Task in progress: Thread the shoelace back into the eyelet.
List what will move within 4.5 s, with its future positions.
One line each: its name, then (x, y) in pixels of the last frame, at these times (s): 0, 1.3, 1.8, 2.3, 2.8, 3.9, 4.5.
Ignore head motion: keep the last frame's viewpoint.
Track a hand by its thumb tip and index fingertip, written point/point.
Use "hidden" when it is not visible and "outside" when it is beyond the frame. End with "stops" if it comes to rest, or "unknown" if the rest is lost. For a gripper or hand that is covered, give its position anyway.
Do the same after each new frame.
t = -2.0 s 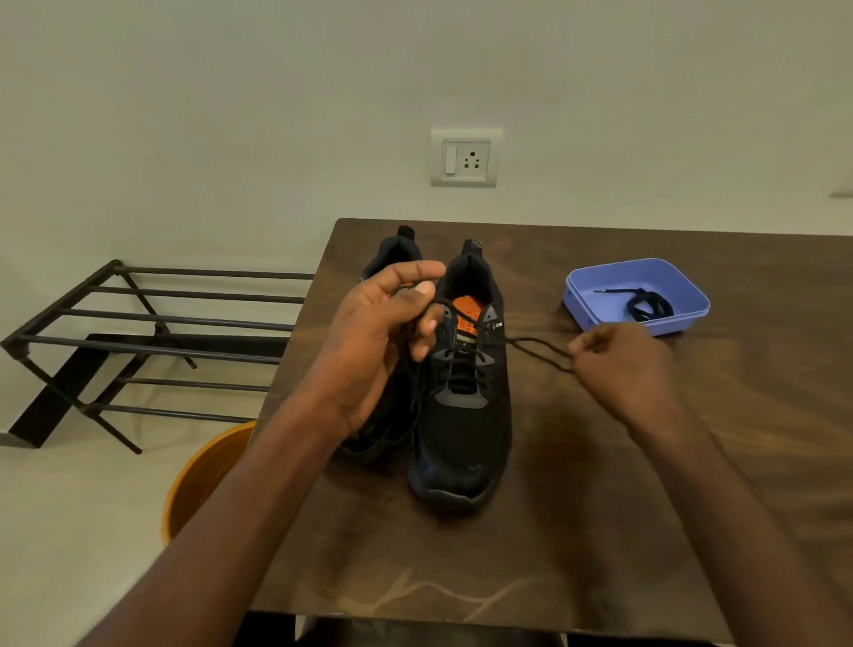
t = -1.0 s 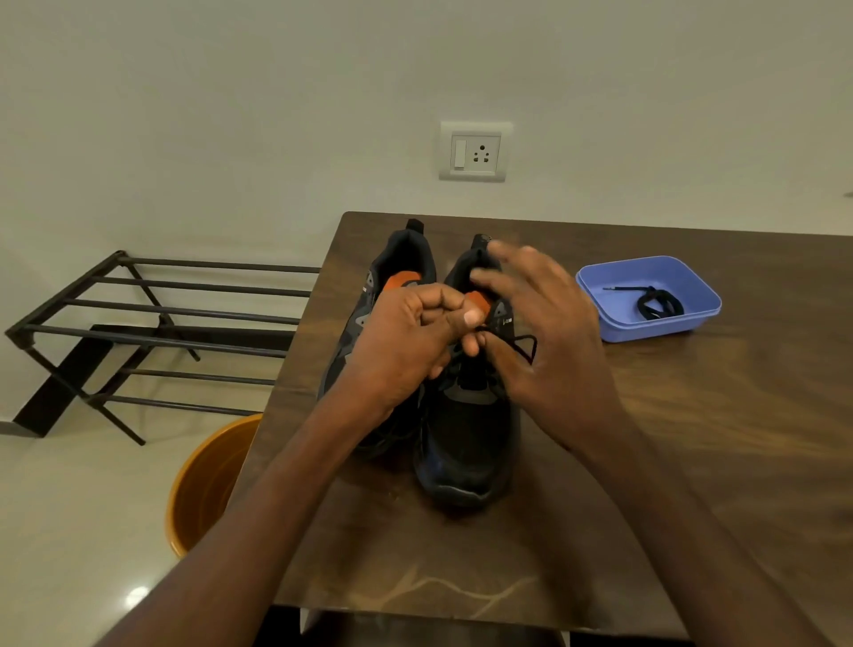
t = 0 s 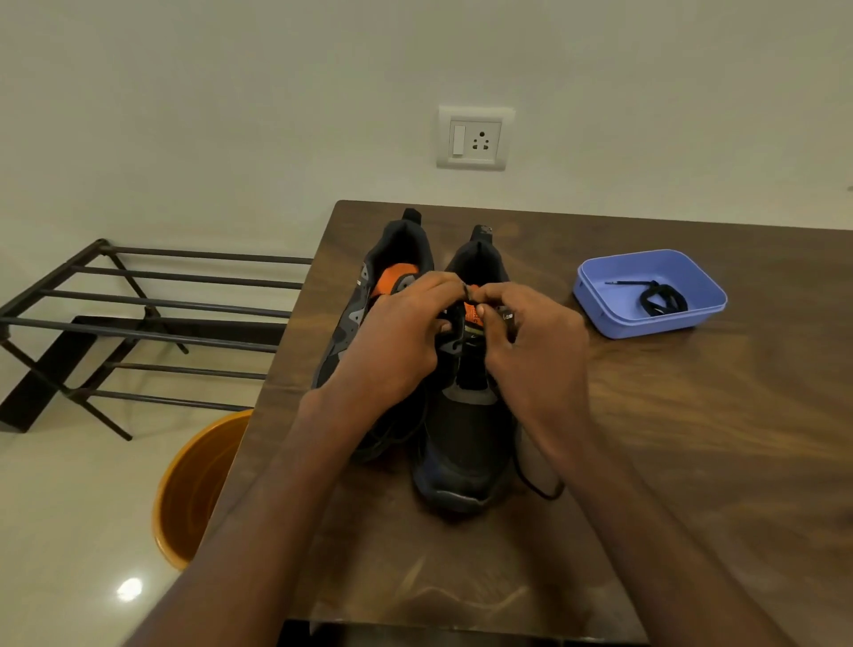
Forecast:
black shoelace: (473, 327) (464, 337) (463, 339) (440, 330) (438, 335) (458, 334) (435, 330)
left hand: (442, 329)/(473, 293) (451, 321)/(452, 317) (458, 318)/(451, 308) (425, 277)/(415, 261) (401, 249)/(411, 259) (422, 318)/(452, 303) (414, 324)/(455, 302)
right hand: (486, 307)/(479, 287) (474, 332)/(480, 288) (450, 355)/(478, 290) (451, 359)/(477, 291) (454, 357)/(478, 290) (456, 364)/(477, 302) (429, 353)/(435, 343)

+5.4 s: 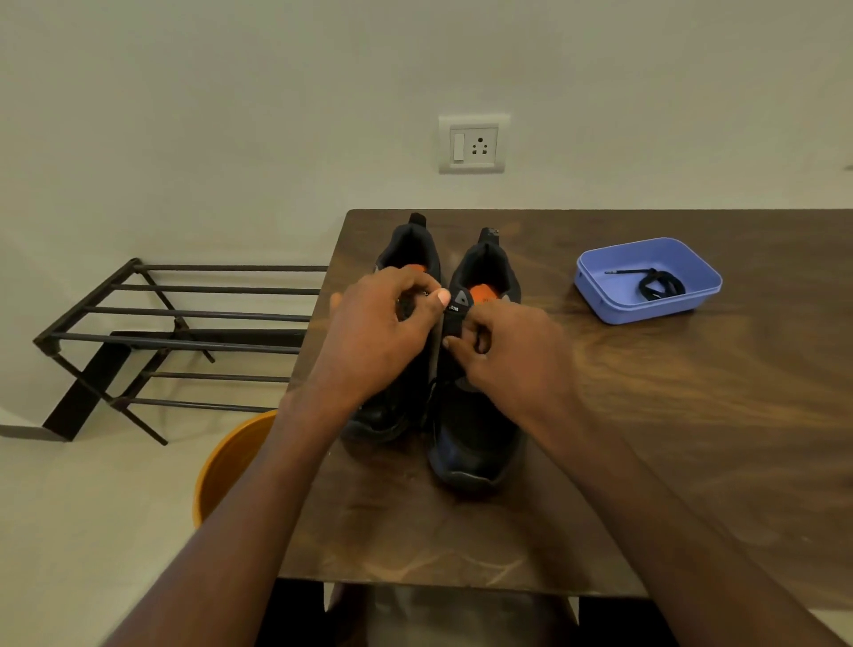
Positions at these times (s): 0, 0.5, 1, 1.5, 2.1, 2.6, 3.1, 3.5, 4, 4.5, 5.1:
black shoelace: (450, 334) (492, 303) (481, 332) (483, 330) (483, 325) (476, 325) (485, 339) (490, 335) (491, 336) (494, 330) (487, 325)
left hand: (445, 289)/(445, 289) (458, 250)/(472, 235) (485, 289)/(490, 281) (454, 311)/(458, 292) (453, 287)/(453, 268) (453, 291)/(461, 293) (481, 298)/(489, 291) (489, 309)/(503, 305) (490, 306)/(502, 298) (485, 295)/(492, 295) (474, 309)/(486, 292)
right hand: (446, 341)/(466, 348) (531, 280)/(504, 274) (499, 300)/(493, 300) (509, 302)/(506, 292) (511, 295)/(507, 280) (514, 294)/(492, 271) (526, 306)/(509, 295) (526, 307)/(505, 295) (521, 307)/(505, 292) (511, 306)/(512, 292) (506, 310)/(508, 299)

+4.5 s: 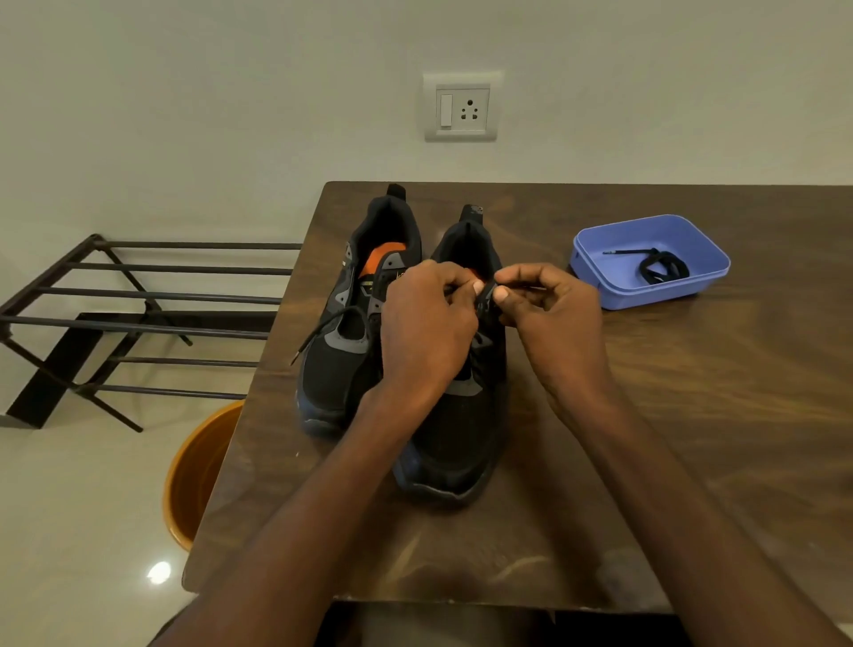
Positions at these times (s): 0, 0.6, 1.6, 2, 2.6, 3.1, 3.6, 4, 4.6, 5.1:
black shoelace: (481, 317) (474, 313) (482, 300) (480, 307) (438, 327) (459, 313) (464, 321) (464, 316) (455, 306) (482, 313)
black sneaker with orange tongue: (464, 371) (459, 367) (456, 368) (456, 369) (445, 370) (452, 368) stops
left hand: (471, 278)/(479, 278) (459, 295)/(472, 275) (424, 289)/(436, 262) (430, 293)/(434, 272) (419, 268)/(427, 264) (418, 292)/(423, 283) (450, 301)/(466, 280) (408, 262)/(422, 252) (404, 266)/(408, 268) (470, 293)/(479, 286)
right hand: (501, 291)/(501, 275) (495, 295)/(497, 284) (610, 269)/(609, 256) (535, 283)/(525, 281) (465, 296)/(441, 283) (523, 292)/(506, 271) (501, 306)/(481, 269) (547, 285)/(524, 261) (497, 273)/(487, 253) (498, 277)/(490, 273)

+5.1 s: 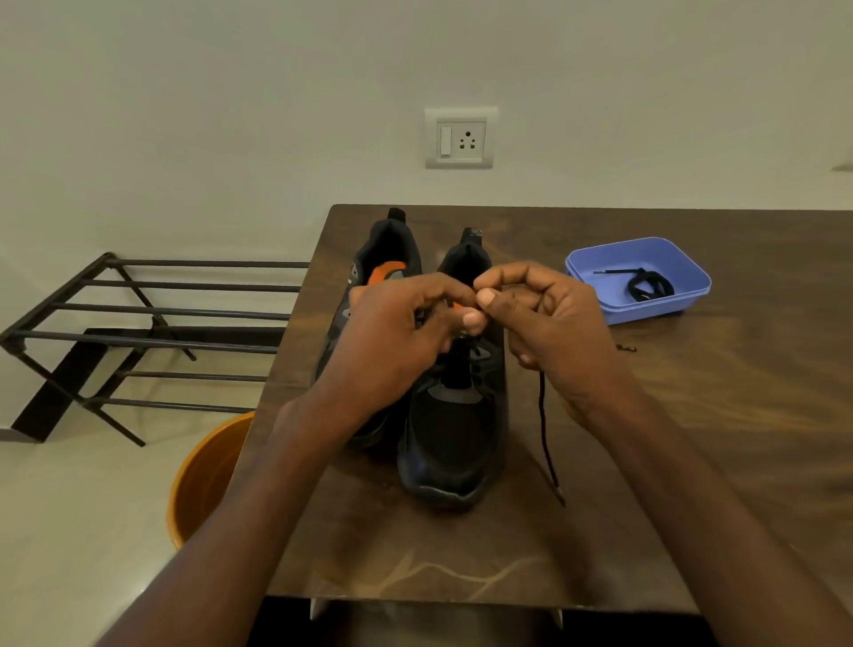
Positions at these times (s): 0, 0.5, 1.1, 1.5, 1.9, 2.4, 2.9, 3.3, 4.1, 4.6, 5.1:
black shoelace: (480, 327) (478, 326) (464, 319) (464, 330) (478, 333) (477, 336) (472, 338) (466, 337) (473, 338) (468, 338) (465, 339)
left hand: (469, 309)/(476, 302) (462, 307)/(475, 295) (431, 298)/(443, 300) (456, 309)/(460, 298) (466, 309)/(467, 303) (465, 317)/(472, 315) (470, 306)/(476, 302) (465, 310)/(477, 309) (462, 318)/(468, 308) (459, 309)/(468, 309) (455, 325)/(463, 320)
right hand: (494, 294)/(487, 290) (490, 295)/(484, 299) (497, 290)/(497, 279) (485, 299)/(488, 290) (487, 301)/(492, 292) (489, 302)/(494, 292) (503, 329)/(490, 294) (493, 332)/(488, 297) stops

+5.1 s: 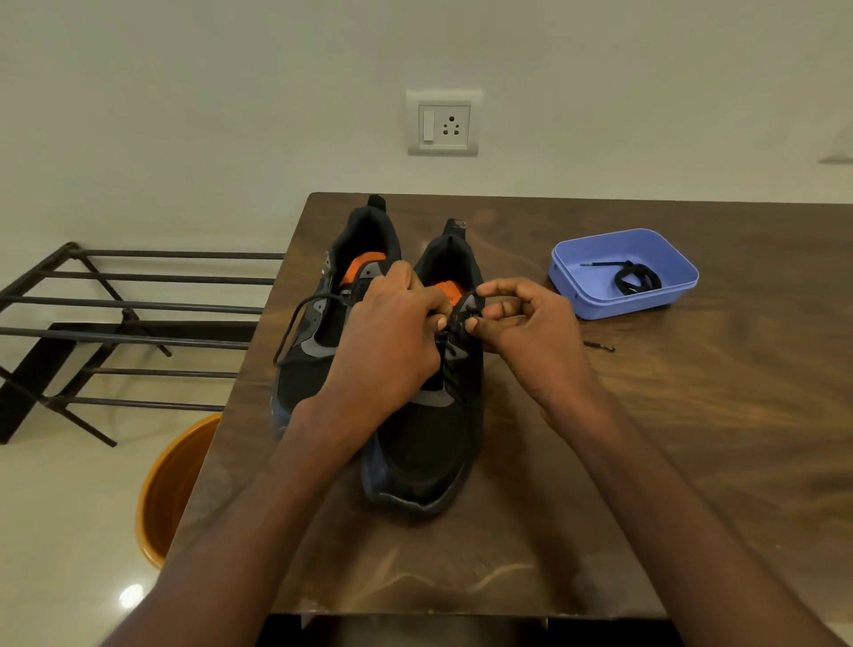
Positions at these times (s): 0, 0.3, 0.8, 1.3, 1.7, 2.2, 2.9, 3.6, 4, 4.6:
black shoelace: (445, 334) (445, 332) (440, 332) (435, 320) (429, 323) (434, 324) (450, 329) (454, 329) (444, 327) (465, 323)
left hand: (435, 319)/(444, 314) (441, 316)/(445, 307) (440, 314)/(438, 281) (409, 287)/(419, 290) (405, 281)/(414, 272) (423, 292)/(436, 279) (445, 310)/(454, 308) (435, 315)/(453, 313) (384, 292)/(431, 262) (391, 308)/(421, 278)
right hand: (472, 324)/(476, 294) (472, 324)/(471, 288) (475, 323)/(479, 296) (478, 323)/(477, 305) (476, 315)/(471, 285) (481, 301)/(469, 282) (479, 310)/(462, 290) (484, 312)/(467, 289) (468, 316)/(470, 319) (571, 270)/(573, 273)

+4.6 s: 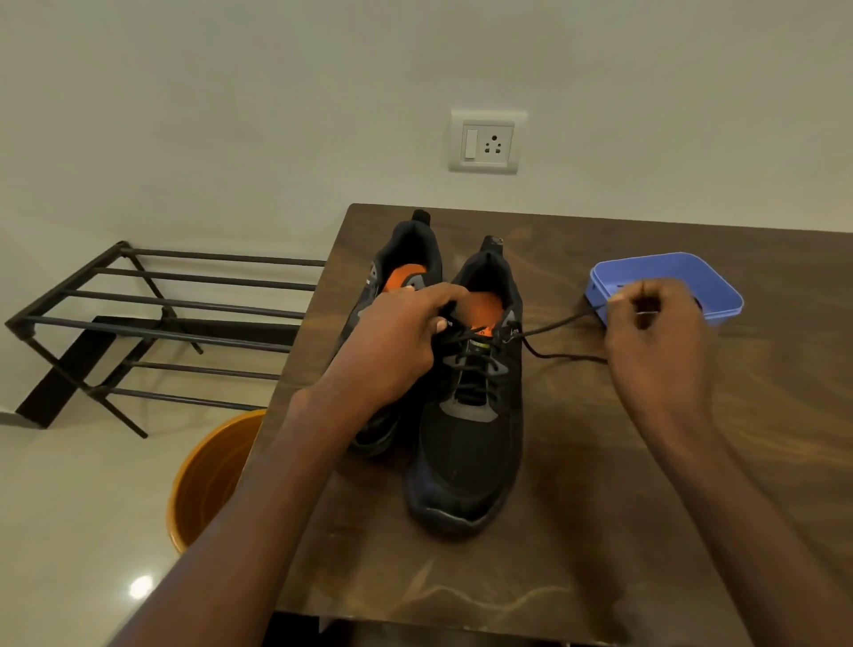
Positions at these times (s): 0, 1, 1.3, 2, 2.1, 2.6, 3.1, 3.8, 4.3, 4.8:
black shoelace: (507, 339) (487, 345) (507, 332) (512, 333) (516, 333) (530, 342) (526, 326) (490, 335) (482, 334) (514, 351)
left hand: (435, 321)/(466, 293) (430, 308)/(465, 294) (428, 307)/(461, 294) (437, 303)/(463, 295) (444, 306)/(467, 295) (477, 327)/(482, 320) (484, 315)/(483, 304) (464, 281)/(459, 268) (462, 288)/(458, 285) (441, 323)/(475, 300)
right hand: (619, 293)/(620, 295) (504, 346)/(510, 341) (628, 299)/(632, 292) (583, 299)/(582, 295) (573, 294)/(570, 281) (576, 279)/(543, 257) (558, 274)/(550, 254) (515, 291)/(512, 266) (504, 314)/(508, 263) (541, 305)/(527, 278)

